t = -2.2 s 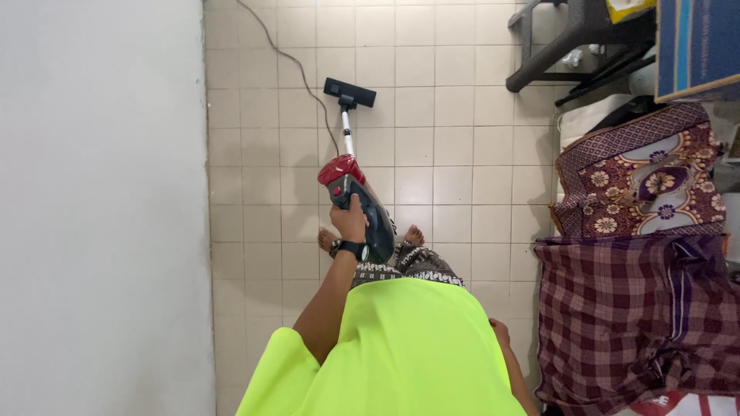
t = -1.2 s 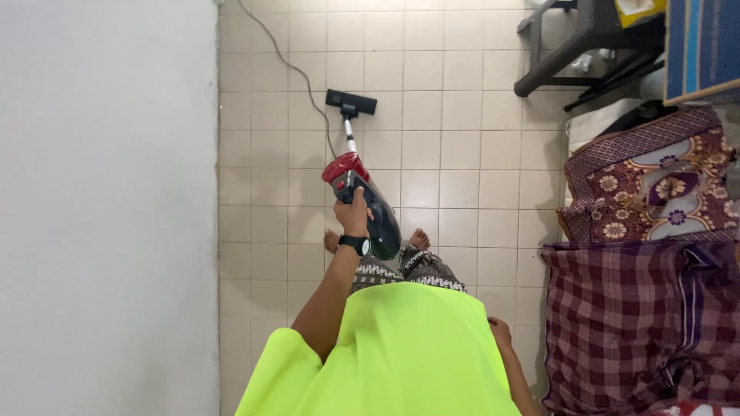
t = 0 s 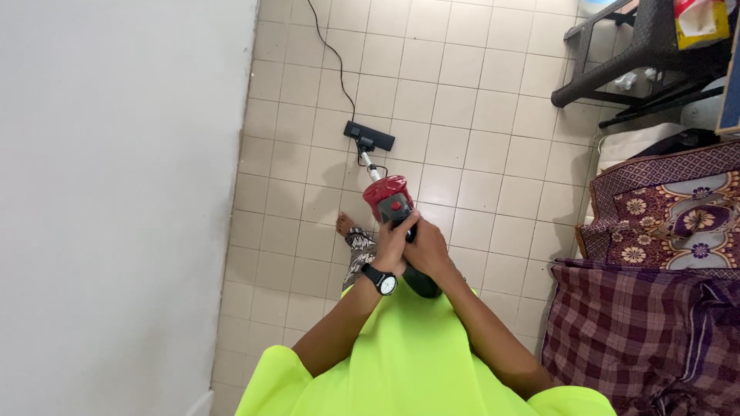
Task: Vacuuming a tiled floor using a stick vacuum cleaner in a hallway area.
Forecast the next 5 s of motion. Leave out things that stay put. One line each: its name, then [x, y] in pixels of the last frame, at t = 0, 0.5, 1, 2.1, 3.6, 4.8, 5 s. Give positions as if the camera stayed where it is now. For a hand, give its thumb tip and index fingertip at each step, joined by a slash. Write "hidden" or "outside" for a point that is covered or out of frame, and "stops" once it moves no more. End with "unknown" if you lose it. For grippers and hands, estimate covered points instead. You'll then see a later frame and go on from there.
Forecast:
red and black stick vacuum cleaner: [388, 194] [397, 179] [406, 203] [421, 205] [423, 206] [470, 217] [477, 210]
left hand: [420, 206]/[414, 211] [358, 234]/[360, 229] [315, 281]/[314, 283] [308, 254]/[309, 254] [298, 243]/[300, 243] [313, 235]/[314, 235] [321, 239]/[322, 238]
right hand: [400, 237]/[406, 225] [407, 216]/[411, 205] [417, 242]/[422, 235] [432, 244]/[437, 239] [431, 245]/[436, 243] [475, 257]/[483, 251] [481, 251]/[488, 247]

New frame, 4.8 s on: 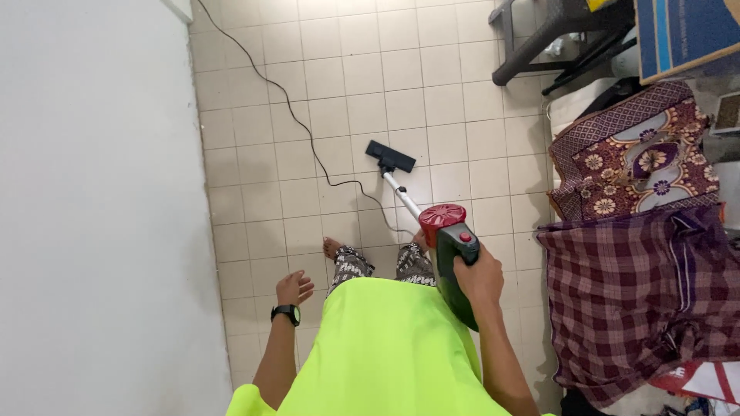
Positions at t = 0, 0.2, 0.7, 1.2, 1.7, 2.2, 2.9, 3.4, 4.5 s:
red and black stick vacuum cleaner: [444, 220] [449, 212] [466, 165] [469, 204] [470, 193] [494, 149] [492, 184] [535, 173] [571, 151]
left hand: [302, 274]/[303, 273] [310, 275]/[312, 273] [344, 293]/[343, 293] [482, 234]/[465, 233] [483, 224]/[453, 210] [501, 176]/[488, 184] [501, 218]/[492, 223] [538, 209]/[519, 202] [566, 179]/[558, 179]
right hand: [459, 257]/[465, 249] [462, 250]/[468, 243] [472, 201]/[479, 193] [473, 235]/[480, 232] [497, 226]/[479, 218] [511, 314]/[508, 317] [494, 248]/[491, 244] [520, 211]/[527, 203] [495, 352]/[492, 355]

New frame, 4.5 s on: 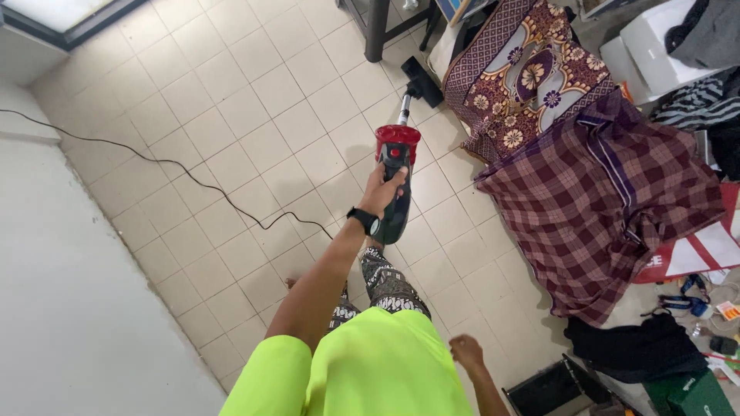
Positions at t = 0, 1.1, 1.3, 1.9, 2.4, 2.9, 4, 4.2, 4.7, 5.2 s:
red and black stick vacuum cleaner: [398, 140] [373, 123] [373, 107] [357, 128] [318, 167] [317, 165] [285, 185] [297, 179] [283, 226] [297, 194]
left hand: [405, 170]/[403, 170] [381, 148]/[378, 150] [379, 131]/[377, 129] [368, 144]/[372, 151] [332, 184]/[337, 187] [328, 186]/[329, 188] [293, 207]/[288, 213] [305, 207]/[300, 210] [308, 243]/[312, 248] [321, 204]/[327, 203]
right hand: [451, 342]/[451, 345] [445, 366]/[444, 368] [443, 365]/[444, 365] [444, 366]/[444, 369] [441, 356]/[442, 359] [439, 353]/[441, 354] [421, 320]/[420, 322] [417, 311]/[417, 314] [307, 280]/[315, 275] [308, 237]/[320, 222]

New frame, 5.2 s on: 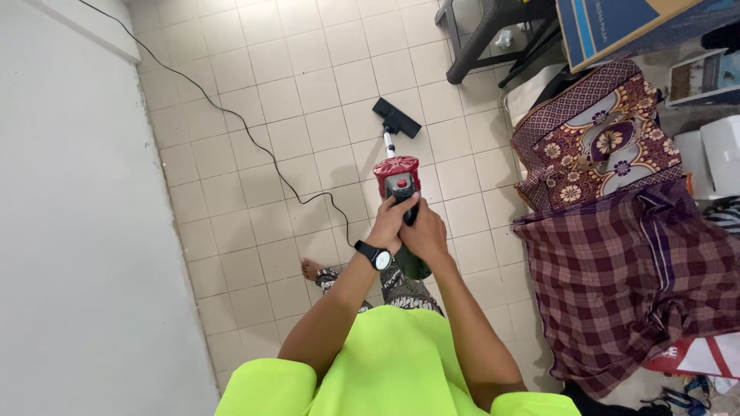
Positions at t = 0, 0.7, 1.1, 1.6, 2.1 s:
red and black stick vacuum cleaner: [398, 174] [415, 214] [400, 242] [376, 182] [371, 236]
left hand: [419, 191]/[417, 193] [313, 273]/[313, 270] [293, 315]/[291, 317] [284, 316]/[286, 315] [295, 327]/[297, 325]
right hand: [399, 217]/[410, 207] [424, 261]/[427, 250] [413, 277]/[422, 278] [386, 213]/[396, 213] [389, 265]/[399, 262]

